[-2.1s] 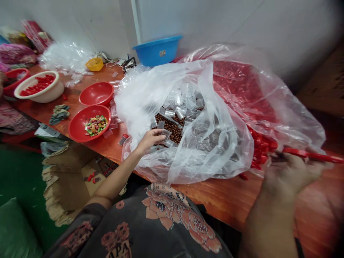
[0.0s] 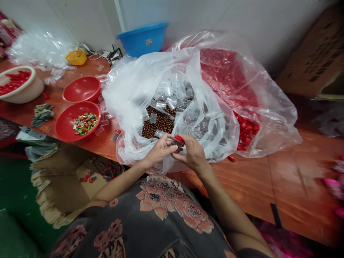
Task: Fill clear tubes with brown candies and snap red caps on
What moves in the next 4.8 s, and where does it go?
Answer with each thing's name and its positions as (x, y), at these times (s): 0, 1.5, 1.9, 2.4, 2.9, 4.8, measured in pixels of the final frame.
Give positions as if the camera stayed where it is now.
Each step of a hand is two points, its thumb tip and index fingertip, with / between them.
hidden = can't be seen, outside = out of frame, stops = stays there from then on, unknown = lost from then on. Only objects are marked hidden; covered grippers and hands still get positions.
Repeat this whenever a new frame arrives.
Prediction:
clear tube of brown candies: (176, 145) (172, 149) (173, 150) (168, 148) (167, 153) (101, 133)
red cap: (179, 139) (173, 141) (173, 142) (172, 139) (167, 144) (108, 131)
left hand: (179, 147)/(176, 140) (170, 133)/(174, 135) (171, 132)/(175, 134) (163, 128)/(175, 133) (165, 136)/(171, 136) (163, 128)/(162, 124)
right hand: (173, 150)/(177, 135) (167, 154)/(171, 139) (167, 153)/(169, 137) (174, 146)/(173, 137) (163, 157)/(164, 140) unknown

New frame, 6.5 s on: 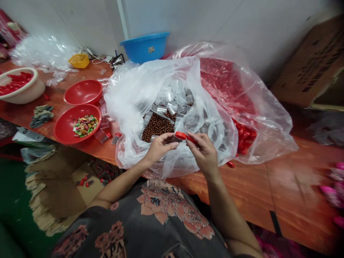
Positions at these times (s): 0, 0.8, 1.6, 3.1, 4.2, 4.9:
clear tube of brown candies: (173, 140) (174, 148) (173, 154) (111, 136) stops
red cap: (184, 136) (178, 141) (177, 145) hidden hidden hidden
left hand: (179, 145)/(179, 135) (176, 138)/(178, 140) (170, 134)/(183, 143) (142, 133)/(142, 132) (161, 136)/(160, 132) (166, 133)/(164, 126)
right hand: (188, 142)/(186, 133) (172, 153)/(176, 138) (175, 152)/(176, 139) (241, 137)/(245, 131) unknown

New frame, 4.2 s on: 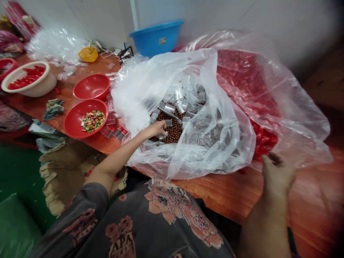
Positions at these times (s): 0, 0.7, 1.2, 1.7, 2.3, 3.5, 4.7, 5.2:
clear tube of brown candies: hidden (168, 128) (164, 127) (165, 128) (174, 137) (179, 141) (178, 143) (177, 149)
red cap: hidden hidden hidden hidden (187, 131) (195, 131) (179, 135) (174, 137)
left hand: (167, 136)/(167, 131) (173, 132)/(172, 125) (168, 132)/(166, 124) (169, 134)/(168, 125) (175, 143)/(177, 133) (181, 146)/(184, 137) (180, 148)/(180, 140) (166, 129)/(183, 140)

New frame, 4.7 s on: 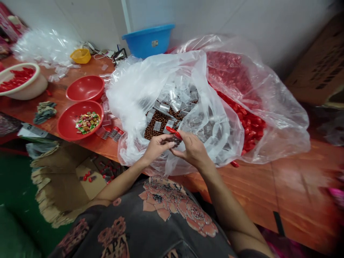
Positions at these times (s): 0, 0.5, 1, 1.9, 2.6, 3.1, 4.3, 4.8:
clear tube of brown candies: (174, 140) (173, 145) (168, 139) (156, 132) (166, 137) (168, 140) hidden hidden
red cap: (174, 132) (170, 134) (167, 127) (154, 123) (166, 126) (168, 131) hidden hidden
left hand: (175, 144)/(176, 137) (162, 127)/(178, 136) (154, 118)/(177, 124) (138, 116)/(165, 115) (161, 122)/(172, 118) (164, 124)/(171, 123) (153, 127)/(157, 129) (155, 137)/(158, 134)
right hand: (172, 148)/(175, 130) (170, 150)/(172, 133) (168, 146)/(171, 120) (167, 135)/(164, 135) (161, 146)/(174, 115) (165, 145)/(167, 126) (219, 138)/(220, 133) (232, 149)/(232, 150)

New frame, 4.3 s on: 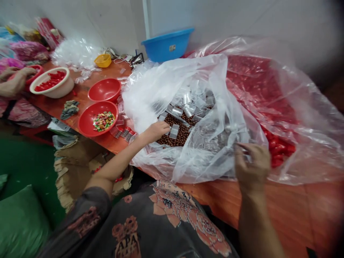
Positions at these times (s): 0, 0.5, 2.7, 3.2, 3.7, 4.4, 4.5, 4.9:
clear tube of brown candies: hidden hidden (177, 141) (177, 134) (175, 134) (181, 140) (181, 140) (179, 142)
red cap: hidden hidden (290, 163) (256, 149) (199, 135) (200, 131) (196, 131) (190, 131)
left hand: (164, 131)/(167, 133) (165, 141)/(168, 137) (178, 142)/(179, 141) (178, 137)/(178, 132) (176, 137)/(176, 131) (182, 144)/(186, 136) (182, 144)/(186, 137) (180, 145)/(184, 139)
right hand: (237, 149)/(238, 144) (252, 163)/(252, 163) (279, 168)/(287, 162) (253, 155)/(255, 149) (199, 135)/(206, 122) (202, 130)/(209, 125) (198, 130)/(205, 126) (193, 130)/(197, 125)

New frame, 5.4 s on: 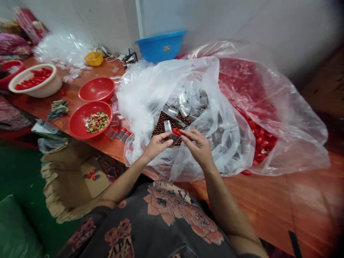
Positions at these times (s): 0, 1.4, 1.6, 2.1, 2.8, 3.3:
clear tube of brown candies: (174, 138) (175, 151) (173, 153) (171, 157) hidden hidden
red cap: (177, 133) (176, 142) (173, 145) (173, 148) hidden hidden
left hand: (174, 141)/(177, 133) (171, 130)/(181, 147) (175, 134)/(176, 148) (166, 141)/(172, 136) (130, 138)/(128, 133) (107, 161)/(104, 156)
right hand: (183, 137)/(179, 131) (169, 159)/(175, 137) (167, 161)/(171, 140) (167, 163)/(170, 145) (163, 160)/(162, 145) (183, 160)/(186, 150)

